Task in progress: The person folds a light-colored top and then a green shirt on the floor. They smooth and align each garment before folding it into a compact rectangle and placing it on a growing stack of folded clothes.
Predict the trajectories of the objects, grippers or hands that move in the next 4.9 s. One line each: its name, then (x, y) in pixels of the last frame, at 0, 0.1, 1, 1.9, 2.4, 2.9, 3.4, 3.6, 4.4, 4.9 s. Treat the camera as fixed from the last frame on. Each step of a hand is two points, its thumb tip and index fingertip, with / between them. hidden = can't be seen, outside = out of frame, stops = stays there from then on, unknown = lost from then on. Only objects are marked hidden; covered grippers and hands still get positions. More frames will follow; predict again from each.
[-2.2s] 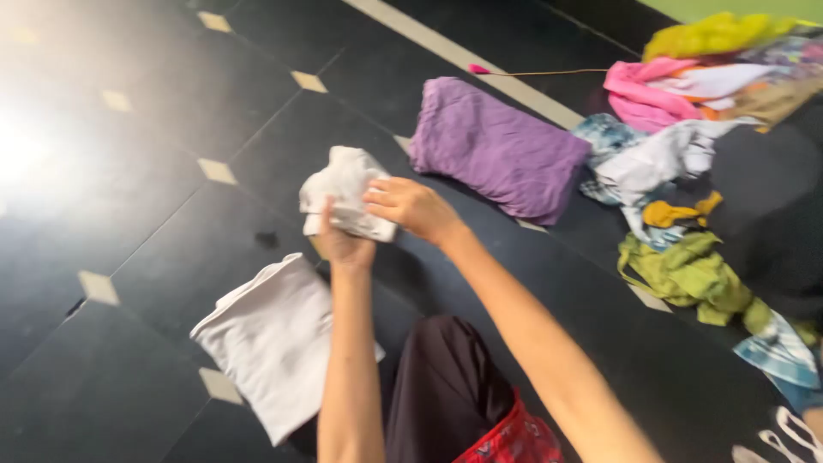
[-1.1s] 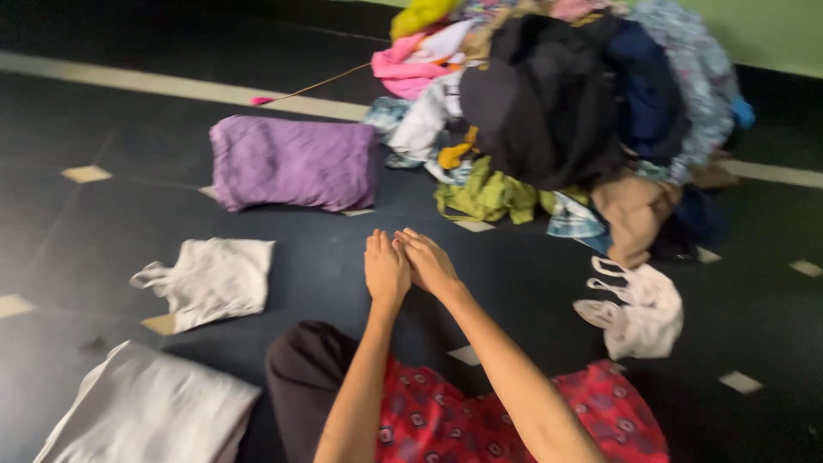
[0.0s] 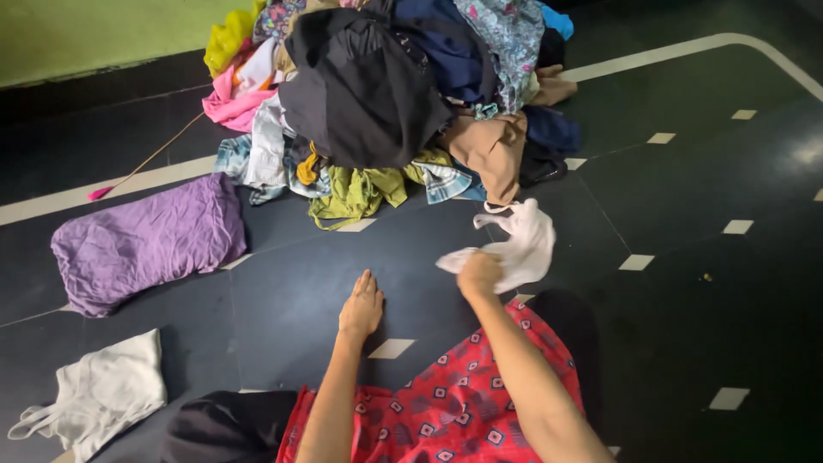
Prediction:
pale pink camisole: (518, 251) (476, 260) (333, 244) (358, 254) (354, 295) (350, 298) (356, 287) (342, 281) (346, 303) (343, 244)
left hand: (379, 292)/(371, 275) (378, 291)/(371, 276) (264, 282)/(262, 273) (344, 303)/(352, 303) (336, 304)/(335, 304) (265, 314)/(262, 317) (293, 304)/(289, 293) (272, 301)/(263, 298) (276, 329)/(266, 316) (250, 273)/(243, 257)
right hand: (473, 266)/(484, 263) (420, 269)/(423, 268) (420, 253)/(407, 243) (385, 264)/(380, 251) (363, 291)/(364, 290) (415, 276)/(424, 276) (406, 249)/(402, 243) (418, 231)/(416, 224) (408, 311)/(424, 298) (439, 200)/(440, 193)

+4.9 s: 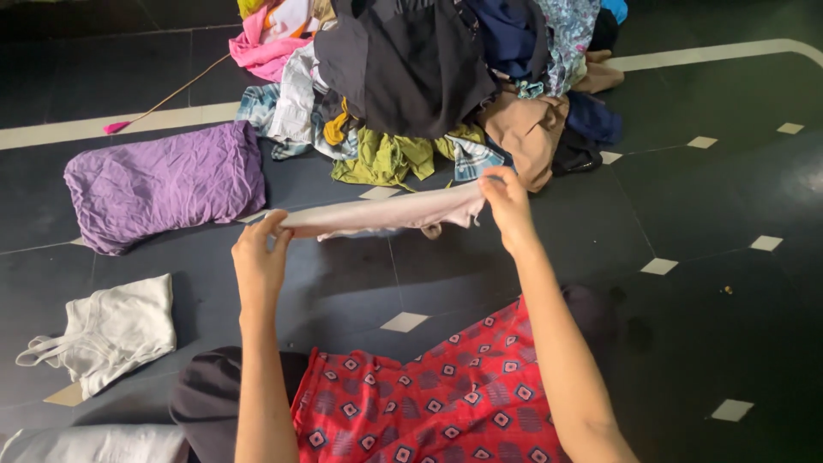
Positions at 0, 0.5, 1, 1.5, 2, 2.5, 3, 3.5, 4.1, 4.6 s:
pale pink camisole: (386, 213) (397, 235) (402, 206) (389, 228) (413, 245) (423, 208) (392, 256) (398, 254) (401, 267) (397, 250)
left hand: (286, 231)/(281, 213) (308, 264)/(315, 248) (307, 246)/(301, 221) (278, 247)/(271, 224) (242, 232)/(249, 230) (404, 234)/(398, 228) (367, 224)/(367, 203) (348, 301)/(363, 292) (376, 251)/(371, 237) (375, 233)/(363, 213)
right hand: (482, 183)/(483, 176) (492, 194)/(485, 180) (490, 190)/(487, 174) (516, 167)/(521, 153) (565, 200)/(565, 192) (406, 241)/(406, 224) (427, 241)/(425, 224) (444, 290)/(436, 281) (419, 227)/(418, 212) (416, 221)/(421, 204)

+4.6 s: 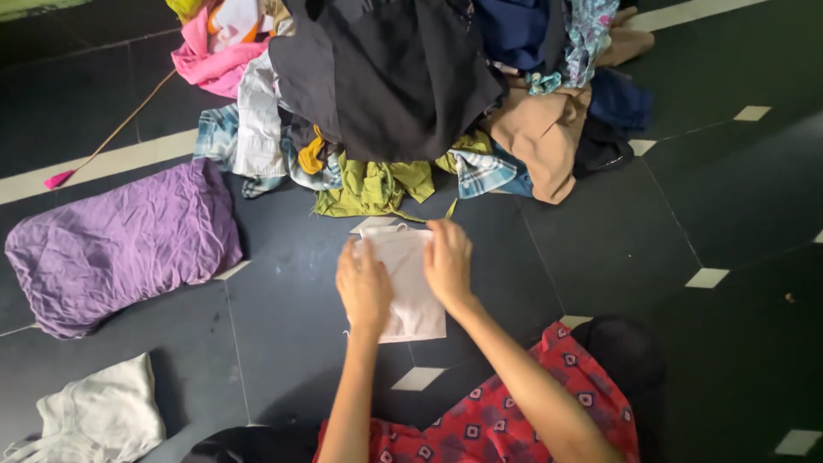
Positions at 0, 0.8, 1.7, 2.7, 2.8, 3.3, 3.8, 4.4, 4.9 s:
pale pink camisole: (405, 283) (409, 286) (411, 300) (424, 278) (426, 277) (426, 311) (415, 307) (218, 336) (119, 418)
left hand: (378, 265)/(361, 243) (378, 268)/(338, 252) (408, 311)/(405, 261) (423, 285)/(398, 260) (422, 283)/(388, 255) (409, 305)/(391, 289) (404, 315)/(398, 291) (216, 378)/(168, 356) outside
right hand: (424, 246)/(427, 226) (422, 249)/(433, 220) (416, 269)/(403, 251) (430, 268)/(444, 233) (434, 267)/(463, 233) (435, 303)/(427, 272) (436, 309)/(410, 272) (243, 324)/(173, 313) (101, 410)/(16, 434)

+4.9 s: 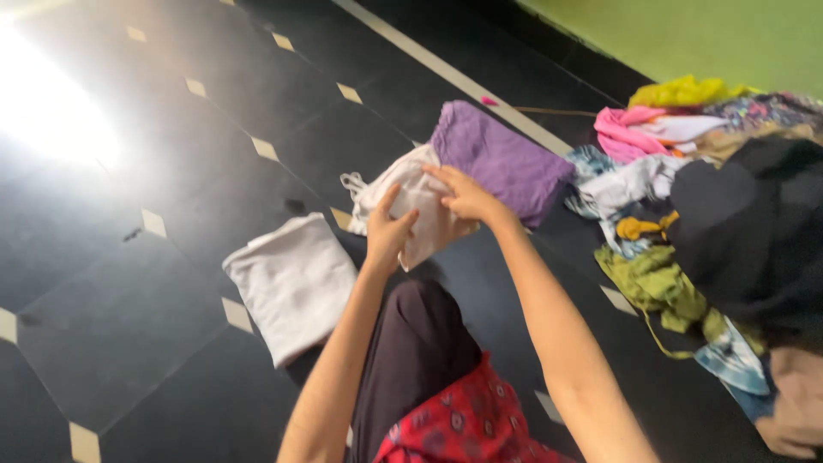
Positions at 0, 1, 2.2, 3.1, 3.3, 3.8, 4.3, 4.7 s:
pale pink camisole: (427, 212) (395, 200) (389, 195) stops
green shirt: (658, 286) (658, 286) (658, 286) (658, 286) (642, 271) (645, 279) (629, 306) (623, 315)
left hand: (418, 215)/(399, 185) (389, 210)/(368, 189) (599, 326)/(600, 305) (643, 308)/(647, 284) (648, 300)/(646, 282) (641, 304)/(633, 290) (591, 327)/(587, 317) (570, 339)/(557, 332)
right hand: (444, 201)/(420, 167) (411, 219)/(413, 203) (607, 327)/(619, 312) (657, 307)/(691, 303) (653, 298)/(671, 289) (645, 311)/(652, 301) (608, 346)/(613, 334) (635, 357)/(645, 358)

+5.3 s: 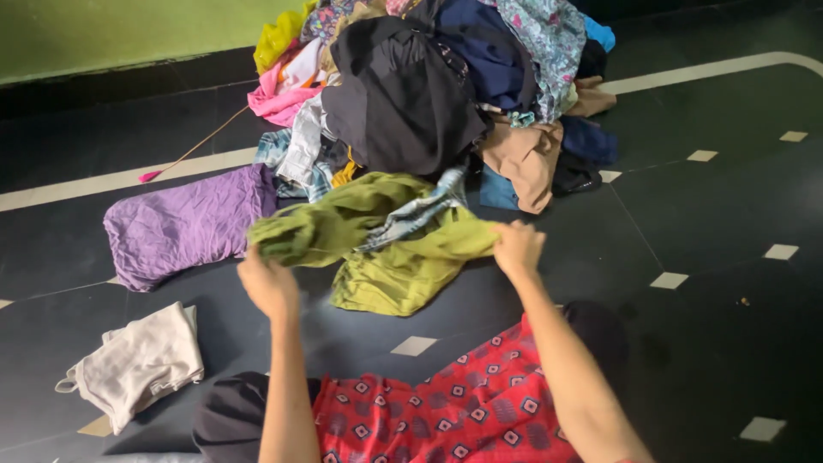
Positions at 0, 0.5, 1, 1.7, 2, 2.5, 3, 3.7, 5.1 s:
green shirt: (379, 238) (399, 255) (402, 208) (411, 200) (419, 208) (436, 214) (418, 185) (445, 183) (440, 223)
blue plaid garment: (418, 212) (418, 212) (418, 212) (429, 238) (411, 276) (427, 296) (315, 183) stops
left hand: (277, 259)/(262, 242) (374, 282)/(363, 257) (329, 271)/(324, 273) (346, 272)/(345, 248) (347, 259)/(342, 256) (348, 237)/(349, 227) (301, 180)/(300, 164) (281, 231)/(263, 196) (304, 251)/(299, 261)
right hand: (500, 239)/(493, 229) (408, 299)/(408, 276) (485, 229)/(485, 225) (443, 246)/(447, 236) (427, 306)/(418, 294) (396, 284)/(404, 279) (437, 204)/(434, 198) (511, 180)/(509, 173) (410, 266)/(408, 235)

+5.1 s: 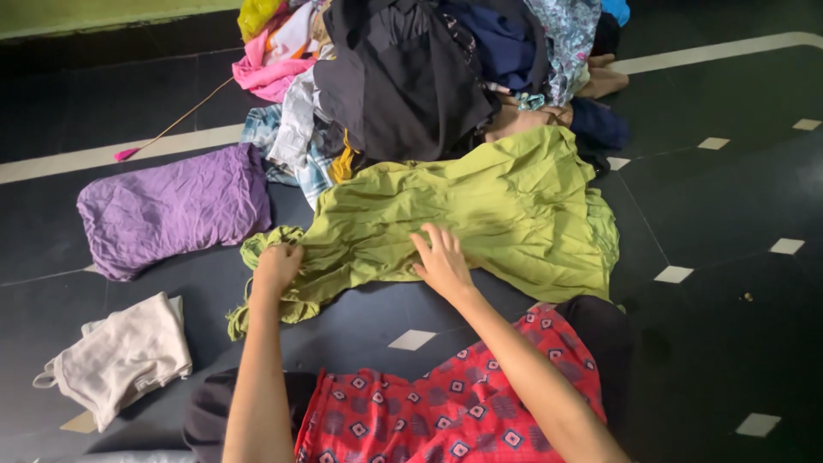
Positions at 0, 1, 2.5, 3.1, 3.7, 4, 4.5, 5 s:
green shirt: (444, 219) (440, 255) (416, 268) (412, 253) (430, 254) (430, 250) (426, 247) (433, 250)
left hand: (301, 246)/(295, 256) (364, 269)/(344, 250) (325, 222)/(316, 195) (318, 220)/(319, 210) (305, 257)/(285, 239) (301, 243)/(280, 227) (301, 240)/(282, 233) (307, 245)/(286, 232)
right hand: (413, 265)/(412, 234) (384, 258)/(387, 235) (429, 220)/(440, 198) (414, 182)/(428, 159) (500, 240)/(514, 221) (512, 232)/(521, 212) (496, 212)/(509, 194) (482, 205)/(500, 195)

